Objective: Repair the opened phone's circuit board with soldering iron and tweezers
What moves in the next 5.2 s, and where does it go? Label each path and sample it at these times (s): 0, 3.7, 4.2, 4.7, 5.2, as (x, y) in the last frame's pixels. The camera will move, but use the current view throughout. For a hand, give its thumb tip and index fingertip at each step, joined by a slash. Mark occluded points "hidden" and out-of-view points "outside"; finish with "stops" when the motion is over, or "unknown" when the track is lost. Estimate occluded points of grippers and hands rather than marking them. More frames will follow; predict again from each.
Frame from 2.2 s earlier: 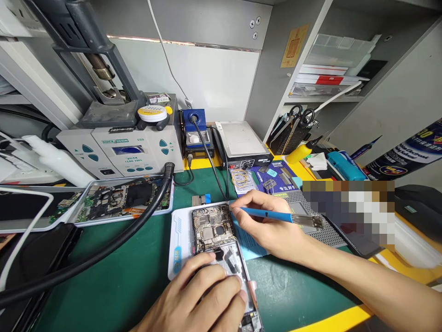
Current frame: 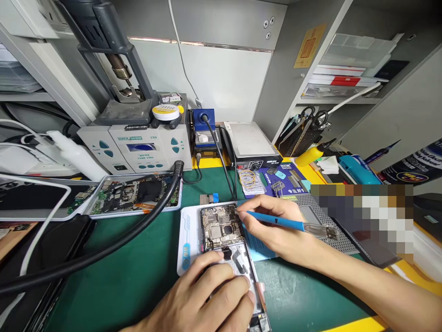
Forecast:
blue-handled pry tool with metal brush end: (285, 222) hidden hidden (273, 180) (266, 186)

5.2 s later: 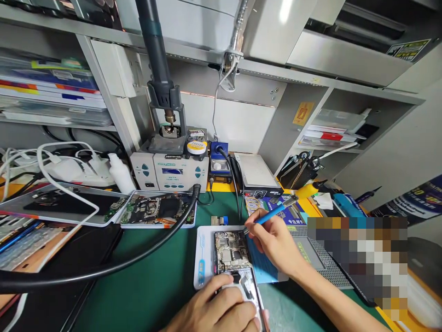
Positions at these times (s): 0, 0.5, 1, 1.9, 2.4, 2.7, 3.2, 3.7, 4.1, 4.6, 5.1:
blue-handled pry tool with metal brush end: (270, 215) (268, 216) (274, 219) (268, 224) (261, 229) (262, 230) (263, 231) (265, 230) (266, 231) (265, 232) (263, 233)
left hand: (250, 319)/(252, 323) (252, 320)/(250, 324) (251, 321)/(250, 325) (250, 326)/(253, 325) (250, 324)/(255, 321) (248, 325)/(254, 323) (250, 328)/(255, 327) (248, 327)/(256, 323) (248, 329)/(255, 325) (248, 328)/(252, 327) (250, 325)/(254, 324)
right hand: (247, 225)/(247, 231) (243, 225)/(243, 231) (243, 222)/(244, 229) (239, 228)/(239, 234) (233, 231)/(234, 234) (234, 231)/(235, 236) (234, 231)/(233, 236) (235, 230)/(236, 238) (237, 230)/(239, 239) (236, 230)/(238, 232) (233, 234)/(232, 233)

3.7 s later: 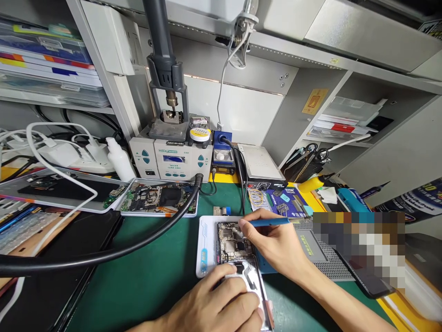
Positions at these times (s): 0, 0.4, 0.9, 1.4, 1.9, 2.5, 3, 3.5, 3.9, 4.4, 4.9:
blue-handled pry tool with metal brush end: (271, 221) (272, 222) (271, 223) (269, 224) (268, 230) (264, 232) stops
right hand: (240, 221)/(240, 229) (242, 220)/(243, 229) (241, 221)/(242, 223) (237, 224)/(236, 224) (239, 227)/(235, 225) (238, 229)/(234, 228) stops

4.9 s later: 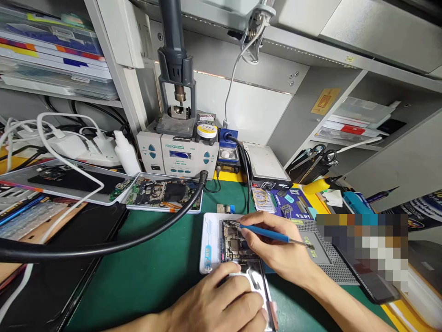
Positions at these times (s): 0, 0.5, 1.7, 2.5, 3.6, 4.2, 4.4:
blue-handled pry tool with metal brush end: (271, 234) (272, 235) (269, 237) (269, 238) (271, 240) (273, 244) (273, 244)
right hand: (244, 229)/(241, 229) (245, 229)/(243, 229) (243, 235)/(239, 231) (243, 234)/(238, 232) (243, 237)/(239, 235) (244, 241)/(242, 241) (245, 241)/(242, 242)

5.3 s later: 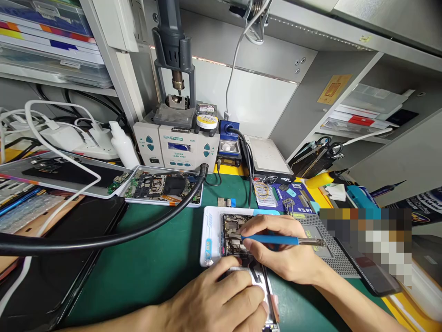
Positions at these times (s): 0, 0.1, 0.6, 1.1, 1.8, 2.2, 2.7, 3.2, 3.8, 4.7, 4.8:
blue-handled pry tool with metal brush end: (278, 240) (278, 240) (278, 242) (280, 240) (278, 240) (286, 225) (312, 220) (295, 214) (333, 235) (346, 238) (357, 254)
opened phone with exposed circuit board: (246, 262) (246, 262) (246, 262) (246, 262) (246, 263) (245, 264) (249, 273) (248, 277) (269, 273) (258, 252) (254, 251)
left hand: (259, 321)/(263, 311) (259, 319)/(263, 309) (262, 327)/(264, 310) (260, 325)/(259, 313) (260, 325)/(259, 313) (257, 325)/(265, 315) outside/(275, 331) (214, 305)/(203, 297) (285, 323)/(257, 295) (263, 234)/(272, 243) (260, 233)/(269, 238)
right hand: (246, 241)/(243, 243) (247, 241)/(244, 242) (248, 246)/(244, 246) (249, 245)/(247, 247) (248, 242)/(245, 243) (254, 220)/(252, 219) (278, 213)/(278, 219) (279, 203)/(269, 206) (296, 235)/(298, 203) (306, 210)/(310, 194) (317, 216)/(320, 202)

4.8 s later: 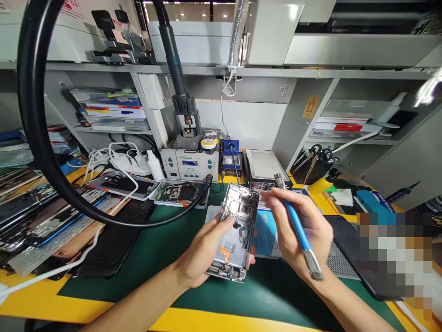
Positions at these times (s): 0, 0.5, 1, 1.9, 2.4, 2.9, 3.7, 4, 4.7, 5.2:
blue-handled pry tool with metal brush end: (296, 226) (278, 248) (281, 249) (281, 248) (290, 251) (290, 213) (282, 205) (288, 207) (275, 217) (261, 205)
opened phone with exposed circuit board: (235, 231) (238, 221) (242, 221) (238, 228) (237, 226) (235, 236) (243, 241) (241, 243) (229, 248) (233, 247)
left hand: (236, 217)/(249, 224) (241, 227)/(249, 213) (242, 234)/(251, 239) (246, 240)/(259, 230) (246, 234)/(250, 223) (236, 220)/(248, 229) (238, 226)/(240, 219) (237, 230)/(237, 222) (225, 227)/(226, 213) (223, 227)/(224, 214)
right hand: (273, 202)/(272, 191) (248, 233)/(248, 219) (251, 233)/(251, 229) (247, 235)/(252, 228) (253, 232)/(256, 225) (256, 203)/(264, 195) (254, 205)/(258, 196) (263, 192)/(265, 191) (245, 213)/(239, 217) (238, 211)/(238, 215)

